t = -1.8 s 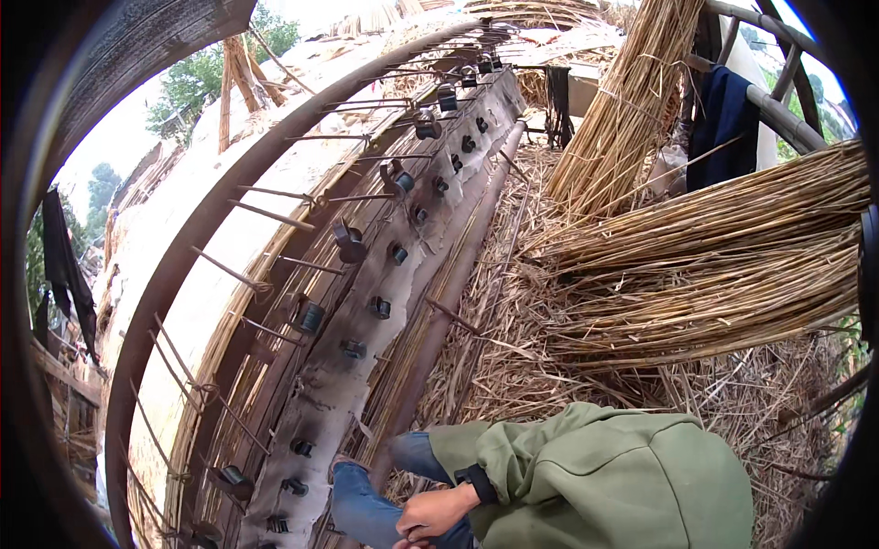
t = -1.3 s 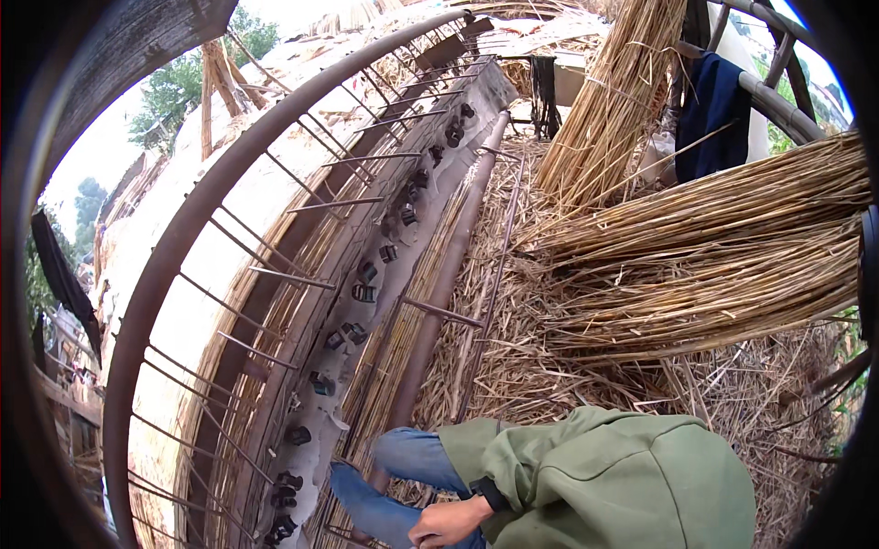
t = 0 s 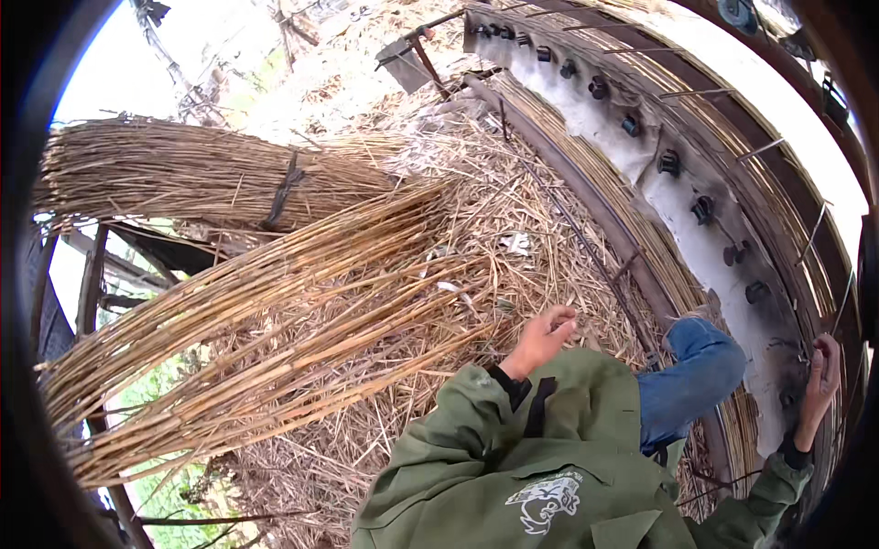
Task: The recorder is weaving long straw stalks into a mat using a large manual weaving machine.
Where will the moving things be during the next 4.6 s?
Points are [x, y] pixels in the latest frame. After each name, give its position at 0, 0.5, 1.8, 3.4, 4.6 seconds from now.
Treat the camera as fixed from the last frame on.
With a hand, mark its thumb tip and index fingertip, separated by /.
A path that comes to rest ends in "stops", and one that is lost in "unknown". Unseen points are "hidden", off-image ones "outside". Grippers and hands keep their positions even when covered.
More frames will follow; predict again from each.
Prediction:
long straw stalk: hidden hidden [249, 248] [706, 244] [777, 250]
left hand: [567, 326]/[568, 318] [251, 360]/[238, 353] [259, 237]/[271, 239] [649, 151]/[659, 132] [788, 278]/[807, 262]
right hand: [814, 350]/[814, 342] [812, 314]/[812, 313] [813, 306]/[815, 309] unknown

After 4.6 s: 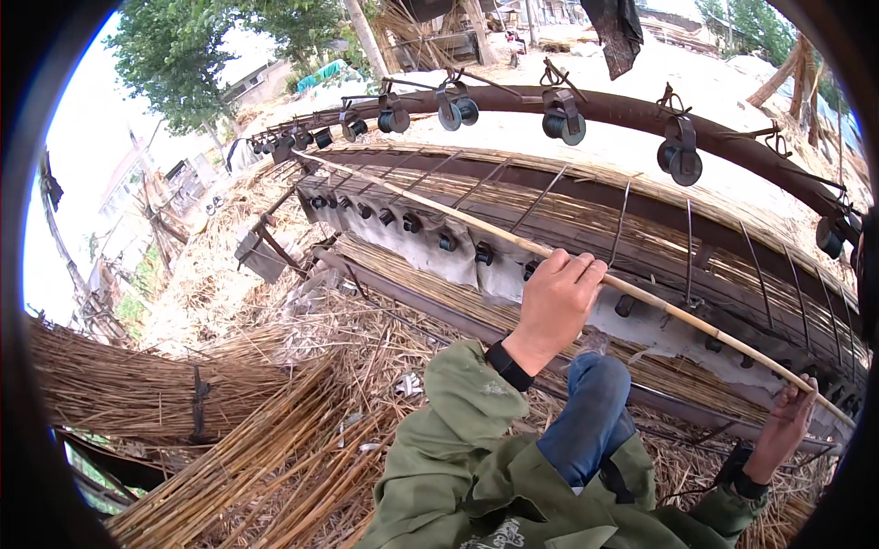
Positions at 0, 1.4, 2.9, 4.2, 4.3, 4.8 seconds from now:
long straw stalk: [584, 270] [550, 310] [521, 331] [530, 329] [531, 328] [533, 322]
left hand: [597, 288]/[603, 263] [527, 305]/[530, 291] [494, 316]/[489, 306] [496, 308]/[495, 296] [492, 305]/[490, 293] [500, 307]/[503, 292]
right hand: [812, 395]/[811, 375] [803, 444]/[801, 434] [796, 446]/[794, 435] stops

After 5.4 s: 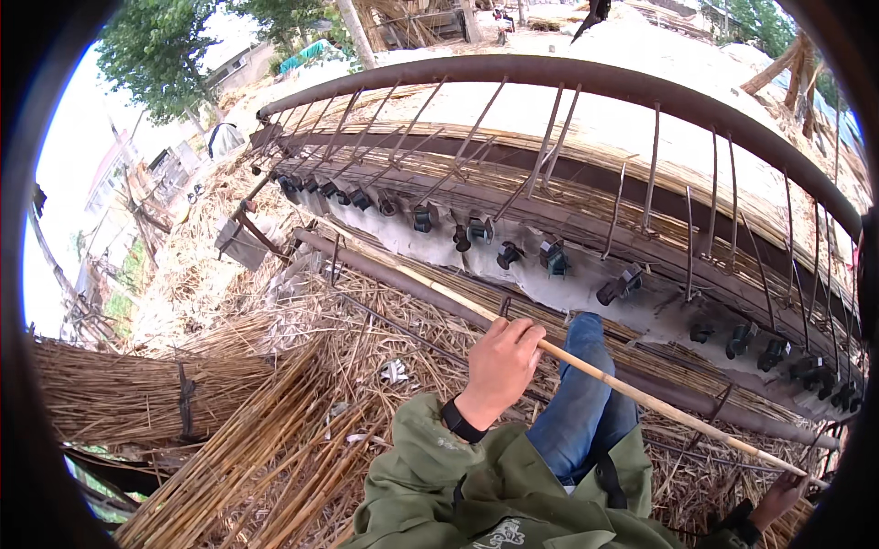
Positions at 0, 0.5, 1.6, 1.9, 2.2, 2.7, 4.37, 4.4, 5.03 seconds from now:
long straw stalk: [543, 344] [557, 281] [816, 300] [803, 258] [799, 272] [800, 258] hidden hidden hidden
left hand: [537, 346]/[544, 329] [549, 297]/[556, 272] [596, 377]/[606, 357] [600, 376]/[608, 366] [605, 377]/[615, 369] [608, 379]/[618, 372] [592, 368]/[593, 361] [594, 370]/[595, 363] [596, 377]/[597, 368]
right hand: [796, 477]/[805, 467] [796, 452]/[797, 439] [829, 308]/[826, 305] [818, 263]/[812, 261] [804, 267]/[797, 275] [796, 279]/[799, 261] [620, 443]/[627, 442] [615, 442]/[623, 440] [630, 453]/[637, 450]

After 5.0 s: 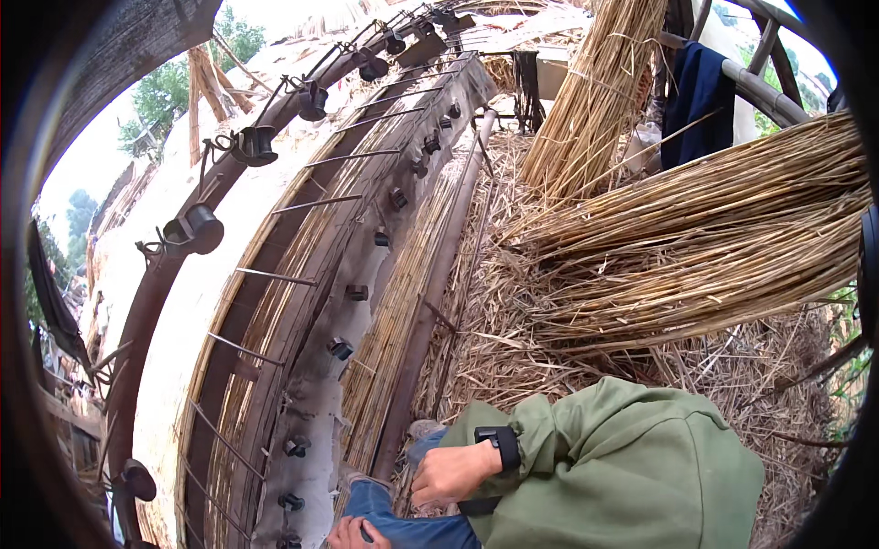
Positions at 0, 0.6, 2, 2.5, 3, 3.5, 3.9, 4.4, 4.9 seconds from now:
small bunch of straw stalks: hidden hidden [411, 406] outside [412, 368] [305, 296] [303, 278] [213, 538] hidden
left hand: [365, 525]/[358, 522] [343, 528]/[338, 527] [399, 496]/[373, 475] outside outside [266, 527]/[266, 504] outside outside [340, 521]/[326, 516]
right hand: [430, 507]/[429, 496] [596, 304]/[599, 303] [394, 435]/[390, 433] [404, 505]/[392, 499] [421, 382]/[409, 380] [322, 278]/[316, 272] [325, 248]/[320, 243] [299, 224]/[282, 221] [261, 370]/[243, 364]

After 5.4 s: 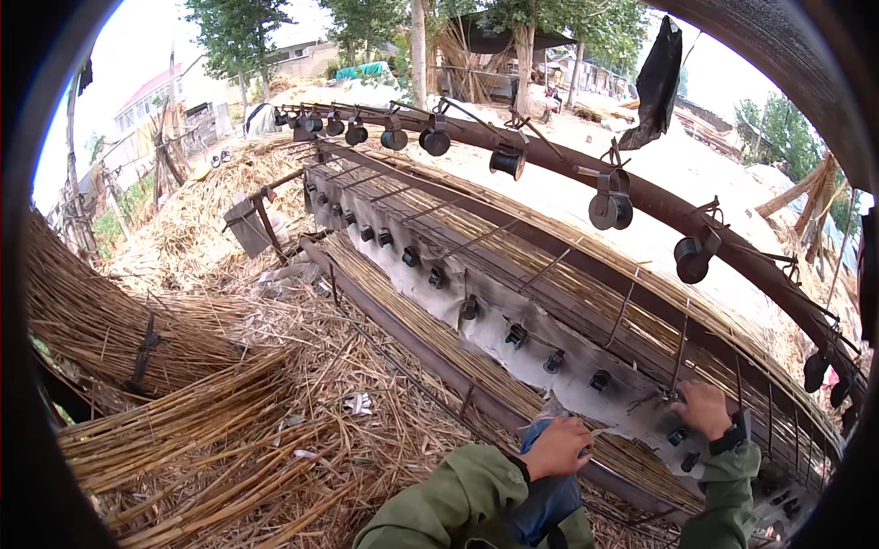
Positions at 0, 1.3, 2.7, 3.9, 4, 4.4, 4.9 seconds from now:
left hand: [587, 457]/[587, 445] [585, 459]/[585, 451] [170, 506]/[157, 497] [142, 354]/[145, 354] [204, 345]/[205, 345] [487, 419]/[482, 412] [567, 480]/[567, 471]
right hand: [676, 411]/[684, 393] [582, 499]/[589, 491] [562, 440]/[559, 434] [561, 449]/[562, 444] [542, 445]/[543, 440] [528, 444]/[537, 436] [469, 416]/[479, 397]

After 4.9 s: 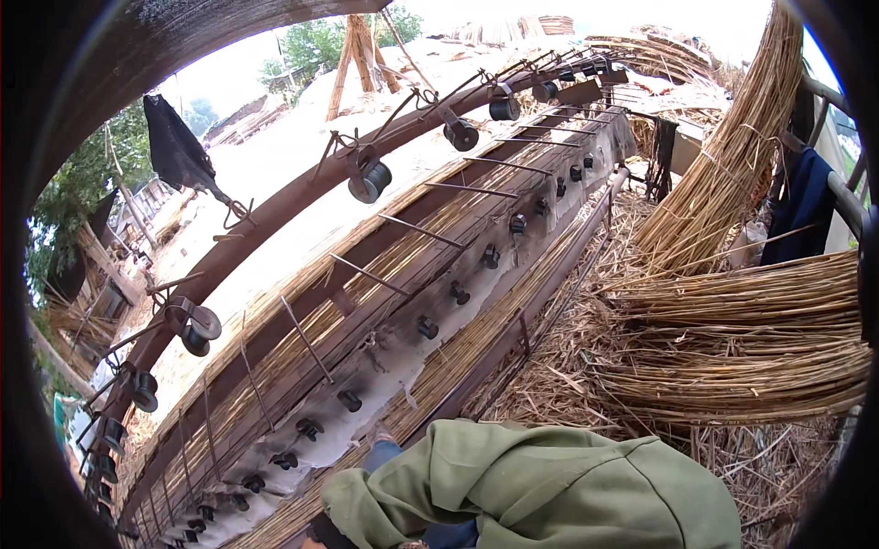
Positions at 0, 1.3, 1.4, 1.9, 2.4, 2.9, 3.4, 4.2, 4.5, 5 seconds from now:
bunch of three straw stalks: hidden outside outside outside outside [362, 429] [477, 307] [561, 332] [482, 441] [375, 523]
left hand: [415, 482]/[403, 483] [389, 529]/[373, 537] [391, 529]/[377, 536] [434, 520]/[419, 517] [395, 517]/[382, 517] [408, 516]/[396, 513] [419, 477]/[408, 474] outside/[354, 544] outside/[343, 543] [326, 503]/[318, 492]
right hand: outside [415, 535]/[377, 538] [405, 499]/[367, 511] outside outside [280, 329]/[303, 376] [511, 201]/[489, 231] [604, 252]/[596, 264] [607, 280]/[599, 291] [542, 452]/[550, 456]

